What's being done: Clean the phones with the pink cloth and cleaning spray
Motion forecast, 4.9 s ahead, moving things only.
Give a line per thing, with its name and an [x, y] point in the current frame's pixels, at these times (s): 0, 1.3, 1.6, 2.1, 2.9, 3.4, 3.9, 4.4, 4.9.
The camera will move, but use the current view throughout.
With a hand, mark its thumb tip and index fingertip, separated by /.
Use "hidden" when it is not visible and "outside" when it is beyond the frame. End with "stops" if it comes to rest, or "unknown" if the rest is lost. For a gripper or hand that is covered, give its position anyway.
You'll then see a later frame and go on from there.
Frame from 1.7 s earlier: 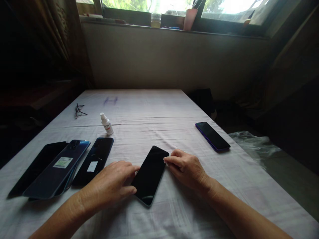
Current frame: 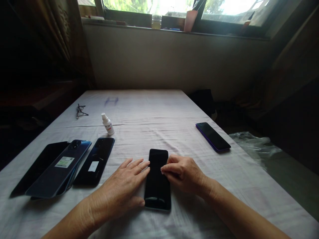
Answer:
teal-backed smartphone: [158, 179] [161, 179] [161, 178] [161, 178] [161, 177] [152, 172] [153, 177] stops
small pink cloth: [162, 171] [160, 159] [159, 163] [171, 150] [173, 150] [168, 166] [164, 177] [175, 168] [163, 173]
left hand: [140, 198]/[153, 170] [144, 199]/[155, 172] [146, 198]/[156, 172] [140, 166]/[155, 158] [147, 166]/[163, 157] [139, 188]/[137, 165] [129, 196]/[139, 171] [131, 199]/[137, 170] [132, 198]/[138, 170]
right hand: [167, 169]/[161, 171] [165, 161]/[159, 161] [165, 164]/[159, 165] [174, 151]/[170, 150] [175, 151]/[171, 149] [172, 166]/[169, 168] [169, 178]/[163, 179] [178, 169]/[173, 170] [168, 173]/[164, 177]

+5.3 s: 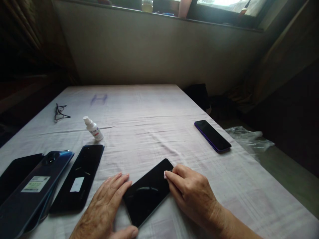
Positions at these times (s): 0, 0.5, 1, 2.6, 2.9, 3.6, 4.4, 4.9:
small pink cloth: [165, 175] [169, 167] [163, 172] [176, 162] [172, 170] [169, 174] [173, 170] [169, 175]
left hand: [126, 218]/[130, 184] [127, 219]/[129, 186] [126, 216]/[129, 185] [123, 209]/[131, 190] unknown
right hand: [170, 175]/[166, 178] [172, 169]/[168, 171] [167, 173]/[162, 174] [181, 164]/[172, 159] [177, 172]/[168, 167] [176, 175]/[167, 172] [177, 173]/[170, 169] [175, 177]/[167, 173]

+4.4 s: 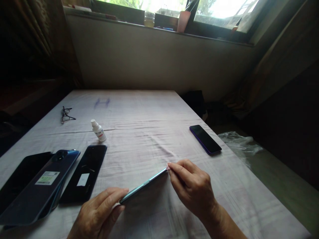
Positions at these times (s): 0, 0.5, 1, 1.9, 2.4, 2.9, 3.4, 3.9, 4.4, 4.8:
teal-backed smartphone: [145, 185] [150, 184] [151, 184] [151, 184] [154, 181] [163, 173] stops
small pink cloth: [168, 167] [164, 171] [158, 177] [156, 177] [153, 181] [158, 179] [158, 181] [152, 185] [150, 188] [143, 196]
left hand: [120, 206]/[128, 193] [124, 204]/[131, 197] [125, 206]/[133, 197] [126, 206]/[134, 198] [133, 206]/[140, 197] [147, 198]/[152, 190] [145, 198]/[151, 191] [144, 197]/[149, 190] stops
right hand: [171, 170]/[166, 167] [169, 173]/[163, 169] [163, 178]/[157, 175] [162, 179]/[155, 177] [159, 183]/[152, 179] [163, 180]/[155, 177] [163, 182]/[156, 178] [158, 190]/[150, 184] [157, 191]/[148, 185] [153, 198]/[143, 193]

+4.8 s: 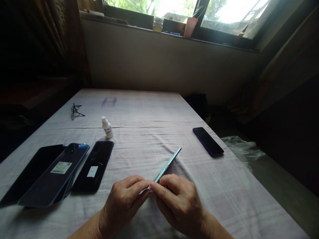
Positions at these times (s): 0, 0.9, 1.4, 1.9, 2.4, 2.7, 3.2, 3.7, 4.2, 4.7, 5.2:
teal-backed smartphone: [165, 169] [163, 169] [153, 175] [145, 177] [147, 174] [152, 171] [156, 170] [164, 169] [163, 165] [153, 169] [140, 175]
small pink cloth: [150, 188] [164, 175] [170, 168] [164, 167] [161, 165] [167, 163] [173, 162] [174, 164] [170, 162] [167, 164] [166, 162]
left hand: [149, 189]/[154, 185] [145, 180]/[150, 176] [154, 180]/[155, 170] [130, 188]/[139, 183] [135, 183]/[146, 177] [139, 182]/[151, 173] [147, 177]/[158, 170] [162, 170]/[162, 171] [160, 167]/[159, 169] [150, 173]/[150, 170] [116, 189]/[122, 180]
right hand: [159, 190]/[150, 185] [171, 180]/[162, 172] [176, 174]/[169, 166] [172, 172]/[163, 164] [171, 169]/[160, 162] [174, 166]/[164, 160] [180, 167]/[172, 160] [178, 168]/[172, 161] [173, 164]/[167, 164] [170, 165]/[165, 163] [170, 165]/[163, 161]

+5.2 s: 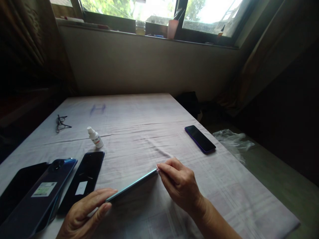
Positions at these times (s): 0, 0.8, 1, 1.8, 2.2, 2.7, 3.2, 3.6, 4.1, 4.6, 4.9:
teal-backed smartphone: [133, 185] [139, 185] [139, 186] [139, 185] [139, 184] [142, 184] [142, 184] [142, 182] [140, 179] [140, 186] [142, 190]
small pink cloth: [158, 169] [155, 173] [155, 173] [158, 170] [147, 177] [145, 181] [144, 183] [146, 177] [145, 175] [145, 180] [145, 187]
left hand: [107, 206]/[113, 194] [115, 211]/[122, 196] [114, 212]/[121, 197] [114, 210]/[120, 198] [117, 210]/[121, 198] [120, 214]/[127, 200] [119, 212]/[127, 201] [118, 210]/[127, 200] [118, 207]/[126, 197] [119, 208]/[126, 196] [120, 212]/[126, 199]
right hand: [162, 171]/[155, 168] [160, 174]/[153, 171] [161, 174]/[154, 171] [161, 172]/[155, 168] [153, 179]/[146, 174] [151, 182]/[144, 177] [151, 184]/[142, 179] [152, 179]/[144, 175] [152, 178]/[143, 173] [151, 181]/[141, 176] [152, 188]/[142, 182]

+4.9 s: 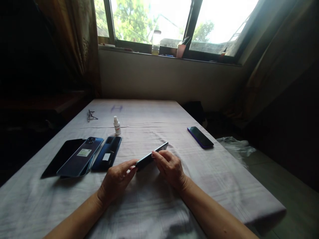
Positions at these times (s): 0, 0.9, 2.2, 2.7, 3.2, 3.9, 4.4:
teal-backed smartphone: [151, 157] [159, 151] [161, 149] [162, 150] [151, 148] [157, 145] [156, 144]
small pink cloth: [153, 156] [156, 151] [148, 158] [150, 156] [161, 145] [166, 138] [166, 140]
left hand: [135, 167]/[139, 162] [145, 163]/[149, 159] [144, 160]/[148, 161] [147, 161]/[150, 161] [143, 153]/[145, 150] [155, 147]/[157, 145] [150, 150]/[154, 146]
right hand: [158, 158]/[151, 152] [160, 155]/[155, 149] [155, 160]/[147, 156] [157, 158]/[150, 154] [166, 151]/[159, 142] [170, 142]/[165, 135] [170, 144]/[165, 138]

